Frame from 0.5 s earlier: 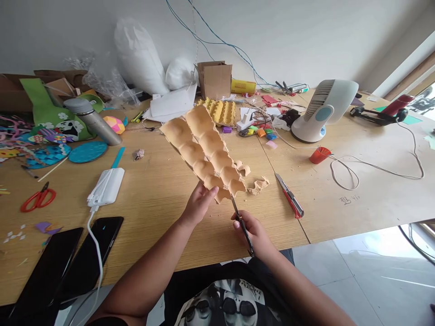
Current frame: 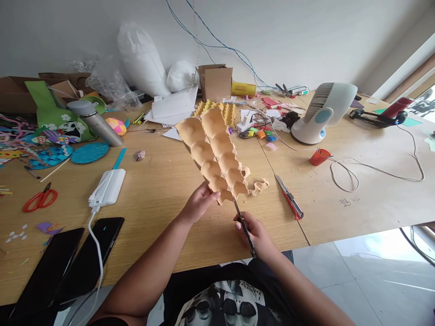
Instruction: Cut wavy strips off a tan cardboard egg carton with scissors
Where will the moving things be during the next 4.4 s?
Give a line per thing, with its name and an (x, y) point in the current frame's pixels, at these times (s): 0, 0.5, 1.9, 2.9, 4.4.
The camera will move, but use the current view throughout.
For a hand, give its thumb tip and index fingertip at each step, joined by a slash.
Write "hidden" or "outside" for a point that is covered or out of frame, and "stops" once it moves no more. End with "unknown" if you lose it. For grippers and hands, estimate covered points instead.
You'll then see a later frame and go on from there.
tan cardboard egg carton: (214, 157) (222, 155) (226, 156) (230, 159) (232, 161)

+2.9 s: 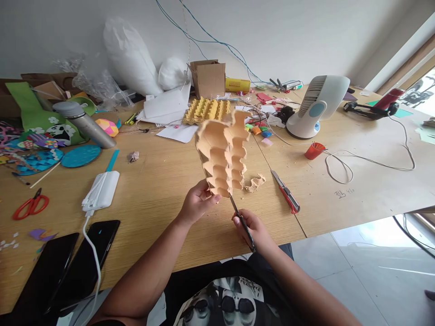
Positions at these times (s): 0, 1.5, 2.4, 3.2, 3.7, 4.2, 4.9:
tan cardboard egg carton: (225, 156) (228, 158) (226, 159) (218, 154) (221, 156) (219, 158) (207, 157)
left hand: (220, 196)/(220, 183) (222, 194)/(223, 184) (220, 197)/(221, 187) (217, 192)/(220, 185) (220, 192)/(223, 184) (220, 190)/(221, 183) (210, 181)/(213, 176)

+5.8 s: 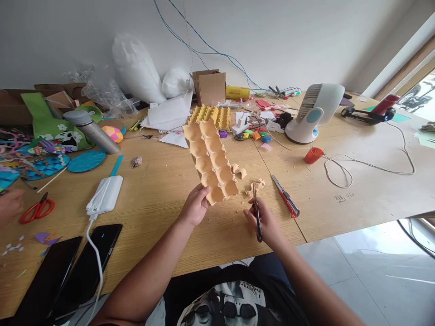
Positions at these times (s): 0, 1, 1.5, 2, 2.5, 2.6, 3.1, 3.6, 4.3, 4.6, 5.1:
tan cardboard egg carton: (211, 163) (216, 168) (221, 171) (221, 171) (220, 174) (221, 173) (221, 173) (224, 173) (224, 172) (225, 172) (226, 176)
black-handled scissors: (257, 213) (257, 185) stops
left hand: (209, 186)/(214, 180) (209, 192)/(218, 181) (211, 197)/(220, 187) (213, 198)/(220, 186) (220, 197)/(223, 184) (220, 196)/(223, 185) (221, 196)/(221, 183) (222, 198)/(221, 181) (222, 196)/(220, 181) (223, 195)/(220, 181) (225, 200)/(225, 183)
right hand: (246, 210)/(249, 206) (234, 187)/(225, 183) (239, 195)/(230, 195) (237, 196)/(231, 194) (226, 196)/(221, 188) (225, 197)/(222, 187) (224, 198)/(222, 187) (225, 199)/(223, 188) (224, 199)/(224, 190) (223, 198)/(224, 189) (230, 188)/(225, 179)

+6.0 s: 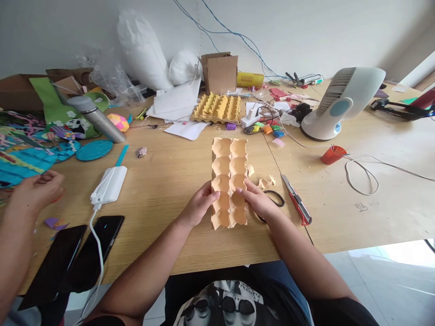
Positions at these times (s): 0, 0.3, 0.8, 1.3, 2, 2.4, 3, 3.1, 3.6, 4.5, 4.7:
tan cardboard egg carton: (230, 182) (237, 178) (228, 201) (224, 177) (225, 173) (231, 178) (226, 188) (225, 189) (225, 187) (223, 174) (225, 173)
left hand: (219, 192)/(224, 180) (220, 196)/(225, 181) (211, 184)/(230, 186) (223, 197)/(211, 166) (226, 198)/(221, 181) (227, 200)/(222, 182) (224, 196)/(220, 189) (223, 196)/(220, 189) (224, 196)/(221, 186) (219, 190)/(214, 166) (223, 192)/(220, 173)
right hand: (236, 188)/(230, 179) (240, 189)/(234, 183) (237, 194)/(225, 189) (231, 195)/(229, 170) (229, 198)/(228, 178) (234, 190)/(234, 171) (231, 195)/(231, 179) (231, 195)/(231, 180) (231, 195)/(231, 179) (238, 183)/(234, 173) (228, 196)/(225, 187)

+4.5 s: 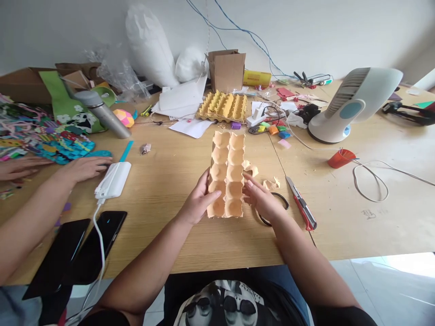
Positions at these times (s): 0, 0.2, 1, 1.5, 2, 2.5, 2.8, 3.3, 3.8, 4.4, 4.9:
tan cardboard egg carton: (227, 174) (230, 173) (235, 170) (236, 170) (233, 174) (228, 165) (225, 159) (212, 151) (207, 148) (208, 149) (212, 153)
black-handled scissors: (276, 199) (276, 199) (276, 199) (276, 199) (276, 199) (276, 199) (266, 206) (250, 240) (237, 243) (236, 242) (233, 237)
left hand: (223, 190)/(218, 166) (226, 192)/(224, 173) (231, 196)/(232, 183) (232, 195)/(232, 181) (228, 194)/(235, 184) (220, 187)/(225, 183) (219, 186)/(222, 180) (214, 185)/(215, 174) (213, 188)/(212, 176) (213, 191)/(214, 179) (216, 192)/(216, 180)
right hand: (242, 184)/(238, 174) (231, 197)/(228, 188) (232, 200)/(231, 187) (230, 198)/(231, 191) (234, 198)/(229, 189) (264, 203)/(265, 197) (267, 209)/(272, 203) (249, 232)/(244, 239) (236, 232)/(240, 242) (232, 231)/(237, 239) (233, 227)/(235, 235)

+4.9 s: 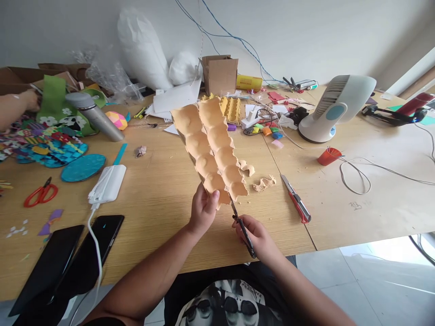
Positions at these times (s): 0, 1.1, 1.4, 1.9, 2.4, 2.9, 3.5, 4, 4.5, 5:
tan cardboard egg carton: (211, 153) (216, 163) (217, 163) (218, 163) (224, 168) (218, 163) (221, 166) (230, 172) stops
left hand: (217, 190)/(216, 179) (215, 183)/(220, 177) (216, 184)/(220, 176) (216, 183)/(221, 176) (218, 183)/(226, 186) (216, 184)/(221, 179) (216, 185)/(224, 183) (221, 185)/(231, 190) (222, 186)/(232, 192) (221, 187)/(232, 195)
right hand: (235, 224)/(236, 232) (234, 222)/(240, 228) (235, 223)/(241, 228) (235, 223)/(243, 228) (235, 220)/(243, 222) (234, 219)/(245, 224) (236, 216)/(247, 224) (236, 218)/(244, 221) (239, 216)/(246, 217) (239, 213)/(248, 219)

